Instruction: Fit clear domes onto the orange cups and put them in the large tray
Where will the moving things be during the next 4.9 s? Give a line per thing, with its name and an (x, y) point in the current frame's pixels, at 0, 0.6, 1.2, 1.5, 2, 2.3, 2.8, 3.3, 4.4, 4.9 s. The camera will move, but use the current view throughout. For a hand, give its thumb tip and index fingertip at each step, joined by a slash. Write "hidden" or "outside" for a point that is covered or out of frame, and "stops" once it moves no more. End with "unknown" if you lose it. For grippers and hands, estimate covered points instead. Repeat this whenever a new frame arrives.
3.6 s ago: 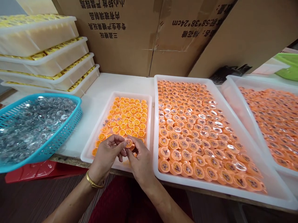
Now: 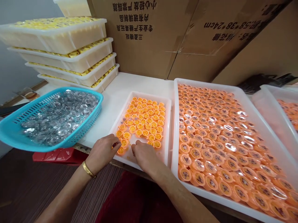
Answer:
orange cup: (121, 151) (121, 151) (123, 151) (134, 150) (146, 149) (149, 150) (144, 148) stops
clear dome lid: hidden (115, 136) (114, 138) (125, 149) (129, 147) (131, 146) (136, 144) (140, 145) (145, 147) (145, 146)
left hand: (120, 142)/(120, 148) (118, 135)/(118, 135) (117, 136)/(117, 136) (126, 146)/(130, 145) (132, 156)/(145, 150) (130, 153)/(141, 146) (135, 144)/(136, 139) (140, 144)/(142, 140) (144, 146)/(147, 147) (145, 146)/(144, 144)
right hand: (137, 151)/(135, 154) (128, 153)/(124, 146) (125, 152)/(124, 148) (134, 153)/(133, 148) (145, 152)/(142, 144) (148, 153)/(146, 145) (143, 153)/(143, 142) (142, 152)/(142, 142) (143, 152)/(142, 142) (146, 147)/(144, 144)

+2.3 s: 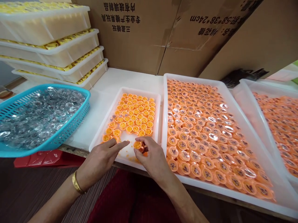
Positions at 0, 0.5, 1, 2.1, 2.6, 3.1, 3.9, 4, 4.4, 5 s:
orange cup: (138, 146) (131, 144) (132, 143) (134, 144) (134, 143) (134, 143) (177, 123) (174, 122) (173, 122) hidden
clear dome lid: (119, 143) (123, 141) (128, 141) (134, 143) (133, 142) (134, 143) (177, 121) (174, 121) (173, 121) hidden
left hand: (119, 150)/(130, 142) (122, 141)/(124, 135) (128, 140)/(131, 136) (132, 141)/(135, 142) (133, 141)/(133, 140) (134, 146)/(132, 142) (131, 141)/(131, 137) (130, 140)/(131, 137) (120, 134)/(121, 133) (111, 138)/(112, 141)
right hand: (137, 148)/(134, 141) (130, 149)/(131, 138) (130, 148)/(130, 138) (131, 148)/(130, 138) (134, 143)/(133, 140) (135, 143)/(136, 134) (178, 120)/(176, 118) (175, 122)/(172, 122) (173, 118)/(173, 115) (118, 146)/(119, 141)

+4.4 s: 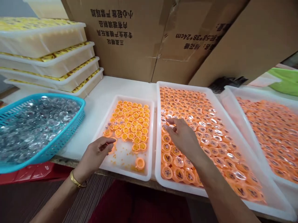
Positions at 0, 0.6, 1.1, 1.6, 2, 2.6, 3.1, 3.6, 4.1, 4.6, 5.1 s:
orange cup: hidden (110, 150) (113, 155) (118, 152) (117, 151) (120, 148) (123, 146) (127, 144) stops
clear dome lid: hidden hidden hidden hidden hidden hidden hidden (119, 140) (121, 143) (120, 147) (121, 147)
left hand: (115, 143)/(116, 141) (105, 147)/(107, 149) (116, 154)/(109, 153) (114, 154)/(116, 154) (114, 140)/(116, 136) (111, 127)/(108, 128) (109, 125)/(107, 129) (118, 138)/(119, 143) (119, 139)/(120, 142) (118, 147)/(117, 145) (120, 144)/(121, 144)
right hand: (165, 125)/(165, 122) (113, 155)/(114, 149) (123, 153)/(119, 148) (121, 154)/(116, 152) (123, 149)/(122, 153) (124, 145)/(126, 147) (126, 144)/(126, 142) (130, 141)/(127, 140) (131, 142)/(128, 140) (131, 141)/(128, 139) (134, 140)/(128, 138)

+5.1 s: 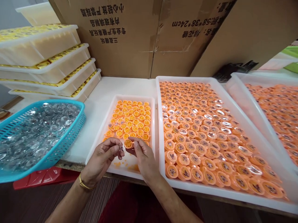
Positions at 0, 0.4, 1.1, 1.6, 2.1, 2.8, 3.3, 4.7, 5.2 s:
clear dome lid: (122, 149) (124, 146) (126, 142) (131, 143) (129, 144) (128, 144) (127, 145) (129, 144) (130, 144)
left hand: (120, 146)/(121, 145) (123, 143)/(124, 143) (129, 144)/(125, 138) (129, 148)/(127, 148) (128, 150)/(127, 151) (129, 152)/(128, 151) (123, 146)/(124, 145) (130, 145)/(130, 143) (131, 142)/(132, 139)
right hand: (135, 140)/(128, 138) (135, 140)/(128, 138) (128, 145)/(129, 141) (132, 144)/(132, 139) (131, 146)/(131, 141) (134, 144)/(129, 139) (132, 143)/(127, 141) (132, 145)/(130, 142) (136, 140)/(131, 140)

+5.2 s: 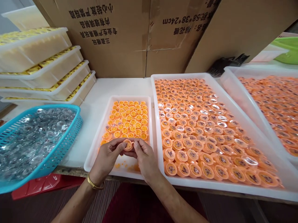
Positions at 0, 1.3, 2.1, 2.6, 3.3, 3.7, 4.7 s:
clear dome lid: (128, 145) hidden (123, 147) (124, 147) (123, 146) (117, 142) (126, 144)
left hand: (128, 143)/(130, 140) (121, 162)/(127, 153) (122, 156)/(122, 145) (125, 151)/(129, 141) (123, 150)/(125, 140) (119, 148)/(115, 136) (126, 148)/(129, 140)
right hand: (134, 140)/(128, 140) (134, 138)/(130, 139) (128, 142)/(124, 144) (123, 147)/(123, 143) (122, 151)/(124, 141) (125, 147)/(126, 140) (126, 146)/(125, 141)

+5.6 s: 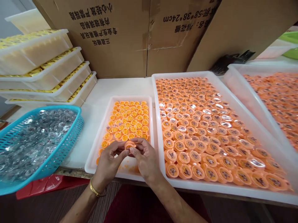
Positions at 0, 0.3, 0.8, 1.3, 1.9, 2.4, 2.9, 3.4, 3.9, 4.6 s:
orange cup: (130, 147) (127, 148) (179, 120) hidden hidden hidden hidden hidden hidden hidden
clear dome lid: (130, 146) (127, 147) (179, 118) hidden hidden hidden hidden hidden hidden hidden
orange cup: hidden hidden hidden hidden (111, 145) (110, 146) (122, 153) (126, 154) (124, 154) (127, 151)
clear dome lid: hidden hidden hidden hidden hidden hidden (107, 132) (119, 151) (117, 151) hidden
left hand: (129, 150)/(128, 144) (126, 151)/(124, 143) (126, 147)/(126, 139) (120, 148)/(124, 145) (101, 135)/(104, 136) (106, 129)/(107, 128) (105, 132)/(107, 131) (117, 149)/(120, 147) (115, 154)/(121, 146) (114, 163)/(125, 149)
right hand: (129, 147)/(130, 141) (127, 147)/(127, 140) (178, 118)/(174, 117) (174, 123)/(173, 124) (128, 154)/(126, 150) (114, 146)/(112, 143) (121, 155)/(123, 149) (126, 147)/(127, 147) (126, 147)/(127, 148) (130, 143)/(131, 148)

